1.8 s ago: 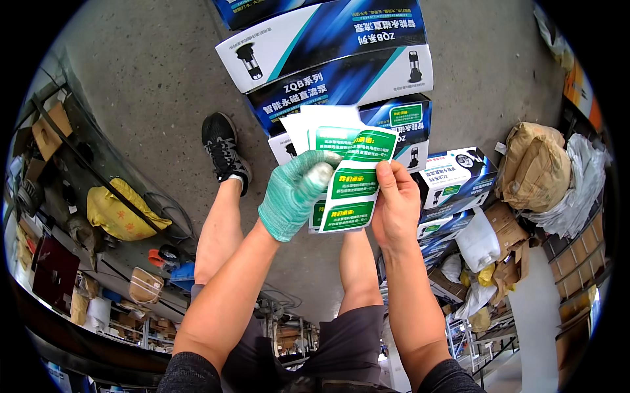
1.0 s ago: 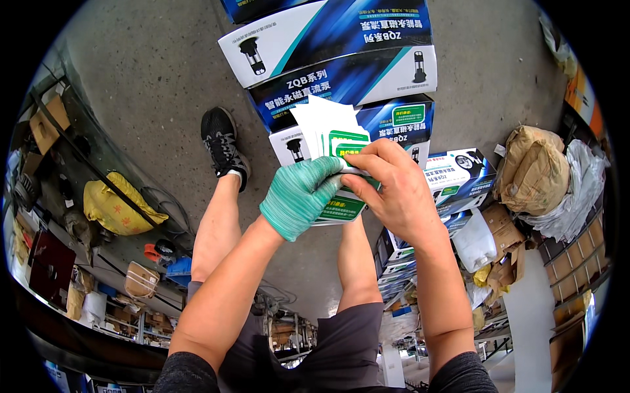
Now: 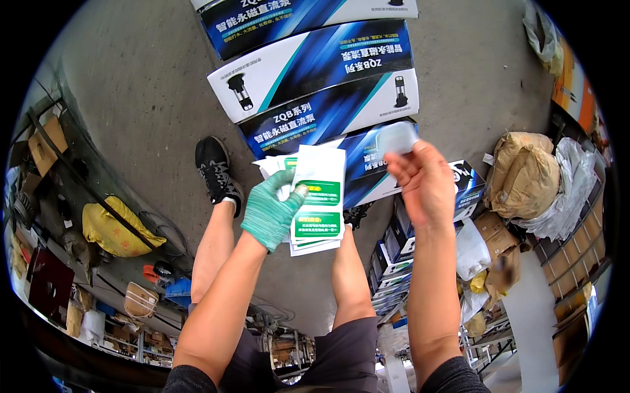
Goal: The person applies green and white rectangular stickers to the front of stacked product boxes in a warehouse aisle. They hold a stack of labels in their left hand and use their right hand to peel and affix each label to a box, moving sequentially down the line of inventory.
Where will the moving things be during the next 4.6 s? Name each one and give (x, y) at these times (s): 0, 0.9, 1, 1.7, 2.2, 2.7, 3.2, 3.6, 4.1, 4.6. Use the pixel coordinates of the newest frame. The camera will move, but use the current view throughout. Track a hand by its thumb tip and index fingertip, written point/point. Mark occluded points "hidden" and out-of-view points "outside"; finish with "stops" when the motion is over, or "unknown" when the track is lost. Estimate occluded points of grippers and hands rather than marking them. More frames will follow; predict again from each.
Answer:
stack of sticker sheets: (313, 195) (311, 188) (313, 186) (298, 160) (296, 178) (292, 174) (290, 165) (290, 170) (277, 164) (282, 150)
green and white sticker: (396, 139) (379, 44) stops
green and white sticker: (319, 193) (319, 189) (322, 186) (307, 162) (302, 196) (298, 196) (301, 193) (299, 194) (341, 51) outside
green and white sticker: (318, 224) (317, 222) (319, 222) (313, 196) (320, 228) (313, 227) (322, 216) (319, 222) (303, 206) (310, 207)
left hand: (304, 189)/(296, 179) (302, 186)/(296, 175) (305, 185)/(300, 173) (287, 162)/(284, 147) (276, 158)/(279, 151) (275, 157)/(272, 151) (277, 158)/(274, 151) (274, 156)/(272, 151) (250, 146)/(249, 144) (261, 138)/(260, 137)
right hand: (420, 142)/(406, 142) (377, 64)/(374, 55) (399, 44)/(386, 35) (328, 151)/(339, 143) (322, 187)/(309, 154) (320, 189)/(306, 166) (328, 185)/(313, 174) (328, 191)/(313, 182) (369, 38)/(359, 1) outside

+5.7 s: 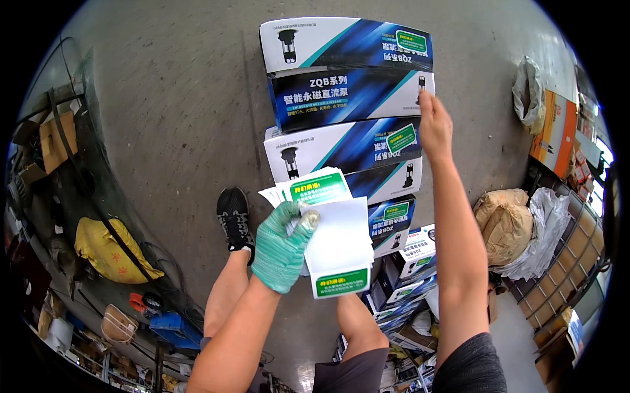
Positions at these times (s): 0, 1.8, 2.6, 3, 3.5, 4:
stack of sticker sheets: (328, 228) outside outside outside outside outside
green and white sticker: (342, 283) outside outside outside outside outside
left hand: (316, 218)/(313, 212) outside outside outside outside outside

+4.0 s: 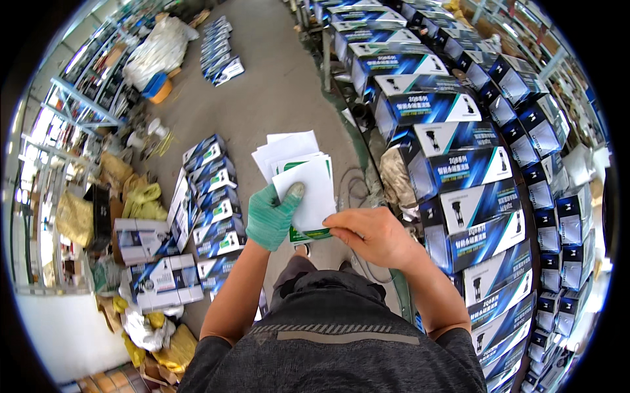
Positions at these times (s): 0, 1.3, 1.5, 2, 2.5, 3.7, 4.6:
stack of sticker sheets: (300, 187) (357, 46) (357, 41) (349, 39) (347, 36) (338, 56) (316, 61)
green and white sticker: (313, 234) (343, 64) (340, 58) (332, 55) (332, 53) (375, 54) (408, 80)
left hand: (302, 188)/(299, 179) (355, 45)/(358, 49) (356, 40)/(360, 47) (353, 37)/(358, 46) (353, 32)/(357, 41) (337, 49)/(336, 53) (311, 53)/(311, 56)
right hand: (338, 234)/(330, 222) (356, 63)/(357, 55) (351, 55)/(352, 49) (341, 50)/(346, 44) (341, 48)/(348, 41) (388, 53)/(390, 49) (417, 87)/(423, 80)

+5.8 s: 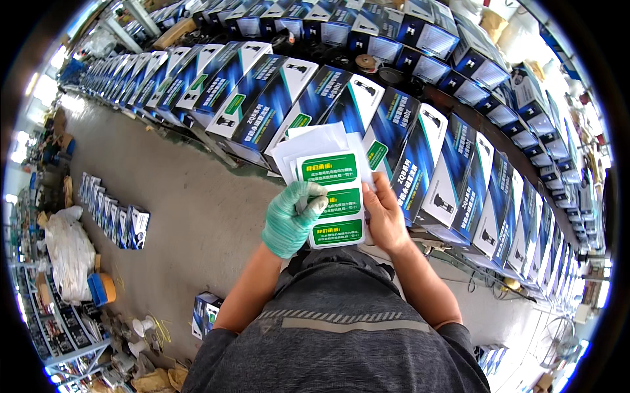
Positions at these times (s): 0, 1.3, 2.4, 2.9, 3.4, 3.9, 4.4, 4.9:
stack of sticker sheets: (327, 187) (424, 230) (428, 233) (418, 233) (356, 234) (350, 240) (368, 242) (420, 251)
green and white sticker: (329, 169) (437, 211) (441, 217) (435, 221) (461, 178) (446, 185) stops
green and white sticker: (338, 202) (432, 236) hidden (428, 240) (360, 229) (353, 236) (370, 237) (428, 251)
green and white sticker: (338, 232) (430, 259) (427, 263) (414, 262) (359, 255) (354, 262) (371, 263) (429, 273)
left hand: (325, 202)/(321, 192) (414, 238)/(413, 227) (427, 235)/(425, 224) (417, 233)/(420, 219) (349, 227)/(346, 216) (339, 238)/(338, 225) (356, 240)/(352, 228) (414, 258)/(407, 244)
right hand: (366, 183)/(359, 179) (443, 230)/(436, 238) (437, 232)/(440, 224) (439, 213)/(434, 211) (462, 188)/(461, 182) (448, 200)/(444, 193) (445, 184)/(442, 163) (439, 253)/(441, 239)

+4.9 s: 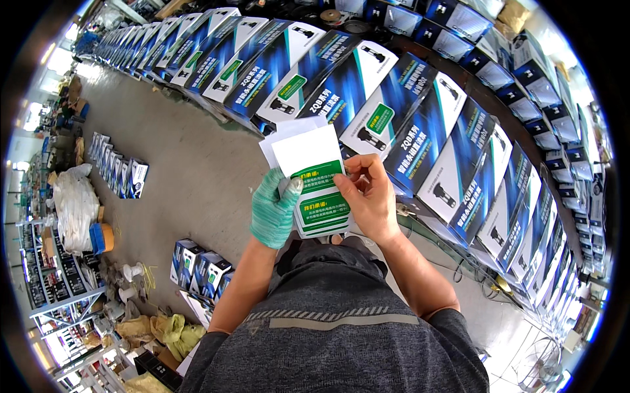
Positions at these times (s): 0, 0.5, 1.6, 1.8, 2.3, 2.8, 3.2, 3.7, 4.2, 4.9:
stack of sticker sheets: (310, 177) (328, 248) (381, 252) (385, 246) (352, 242) (350, 246) (364, 247) (395, 254) (412, 286) (444, 293)
green and white sticker: (318, 177) (335, 264) (385, 271) (387, 265) (456, 173) stops
green and white sticker: (324, 208) (342, 294) (407, 295) (412, 290) (384, 274) (383, 277) (397, 281) (435, 283) (434, 324) (467, 321)
left hand: (300, 184)/(297, 168) (313, 242)/(319, 230) (364, 236)/(364, 234) (363, 226)/(364, 223) (339, 235)/(339, 234) (334, 243)/(335, 242) (348, 246)/(347, 243) (375, 251)/(371, 242) (403, 272)/(402, 264) (432, 276)/(427, 270)
right hand: (335, 182)/(344, 168) (351, 262)/(353, 250) (409, 271)/(405, 271) (415, 269)/(413, 271) (457, 160)/(454, 153) (457, 164)/(455, 146) (452, 190)/(448, 159) (429, 276)/(431, 261) (440, 317)/(432, 311) (472, 313)/(470, 314)

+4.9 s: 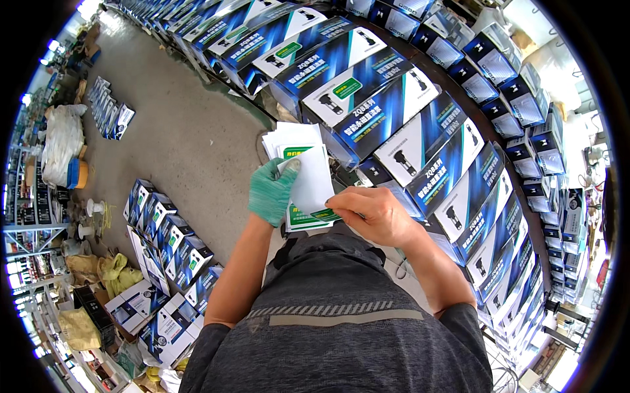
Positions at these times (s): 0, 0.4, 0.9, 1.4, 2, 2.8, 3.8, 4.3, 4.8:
stack of sticker sheets: (303, 177) (318, 183) (289, 186) (286, 194) (311, 187) (388, 233) (414, 274) (430, 277) (437, 293)
green and white sticker: (327, 213) (341, 215) (416, 142) stops
left hand: (297, 163)/(298, 164) (302, 167)/(301, 168) (272, 177)/(272, 178) (268, 187)/(269, 190) (293, 179)/(292, 179) (386, 244)/(375, 220) (401, 283)/(399, 269) (416, 286)/(421, 275) (430, 292)/(430, 282)
right hand: (341, 212)/(332, 204) (360, 214)/(354, 208) (420, 133)/(418, 126) (420, 140)/(418, 125) (425, 136)/(432, 120) (407, 245)/(391, 228) (436, 278)/(430, 270) (456, 276)/(448, 270) (444, 299)/(456, 283)

